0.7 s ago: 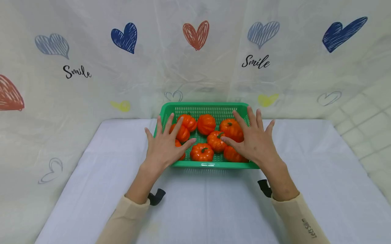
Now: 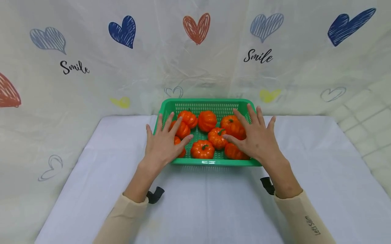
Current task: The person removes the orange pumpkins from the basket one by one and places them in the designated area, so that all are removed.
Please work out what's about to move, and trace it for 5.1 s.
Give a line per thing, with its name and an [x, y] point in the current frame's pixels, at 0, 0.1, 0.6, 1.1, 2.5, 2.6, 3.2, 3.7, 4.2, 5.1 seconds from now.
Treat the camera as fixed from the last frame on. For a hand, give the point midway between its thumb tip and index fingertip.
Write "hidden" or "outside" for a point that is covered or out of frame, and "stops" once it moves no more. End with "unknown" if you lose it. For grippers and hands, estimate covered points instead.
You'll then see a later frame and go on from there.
orange pumpkin: [237, 128] [237, 128] [237, 128] [238, 130] [238, 128] [239, 127] [244, 120] [246, 118] [254, 114] [261, 115]
left hand: [192, 126] [191, 127] [188, 129] [182, 133] [174, 138] stops
right hand: [236, 124] [236, 124] [237, 125] [241, 128] [246, 124] [246, 123] [251, 116] [252, 119] [260, 115] [261, 113]

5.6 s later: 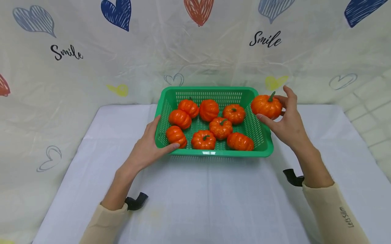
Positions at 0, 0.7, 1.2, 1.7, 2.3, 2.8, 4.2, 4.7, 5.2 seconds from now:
orange pumpkin: [266, 108] [266, 109] [279, 107] [287, 107] [298, 109] [303, 112] stops
right hand: [276, 101] [272, 107] [286, 106] [295, 107] [305, 108] [310, 110] [316, 111] stops

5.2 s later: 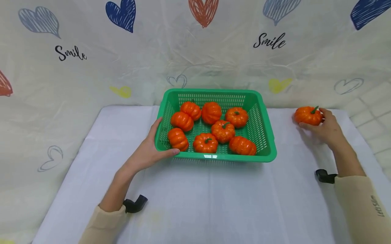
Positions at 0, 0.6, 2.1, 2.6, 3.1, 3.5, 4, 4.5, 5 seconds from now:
right hand: [320, 115] [327, 111] [316, 103] [306, 106] [291, 110] [283, 114] [275, 119] [269, 124] [261, 130]

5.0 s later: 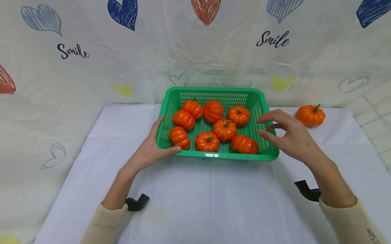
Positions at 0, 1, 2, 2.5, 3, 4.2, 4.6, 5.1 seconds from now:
orange pumpkin: [244, 145] [244, 145] [244, 145] [242, 143] [242, 141] [244, 128] [246, 124] [247, 121]
right hand: [263, 129] [254, 138] [246, 144] [243, 144] [242, 140] [252, 118] [254, 115] [251, 120]

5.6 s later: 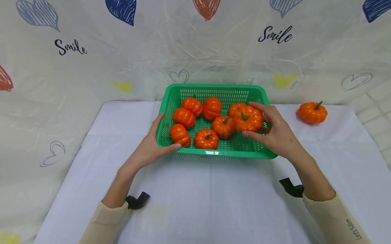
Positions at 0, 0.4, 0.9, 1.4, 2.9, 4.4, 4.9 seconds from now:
orange pumpkin: [248, 119] [250, 116] [256, 111] [260, 109] [277, 106] [291, 103] [289, 104]
right hand: [251, 119] [256, 115] [263, 111] [267, 109] [287, 106] [300, 104] [299, 105]

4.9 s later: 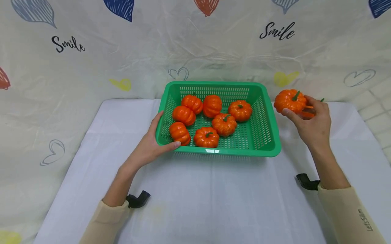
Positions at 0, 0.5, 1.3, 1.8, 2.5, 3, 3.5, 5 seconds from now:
orange pumpkin: [290, 102] [288, 103] [285, 106] [285, 107] [284, 109] stops
right hand: [301, 103] [300, 103] [297, 106] [298, 107] [297, 110] [298, 110] [298, 110] [300, 104]

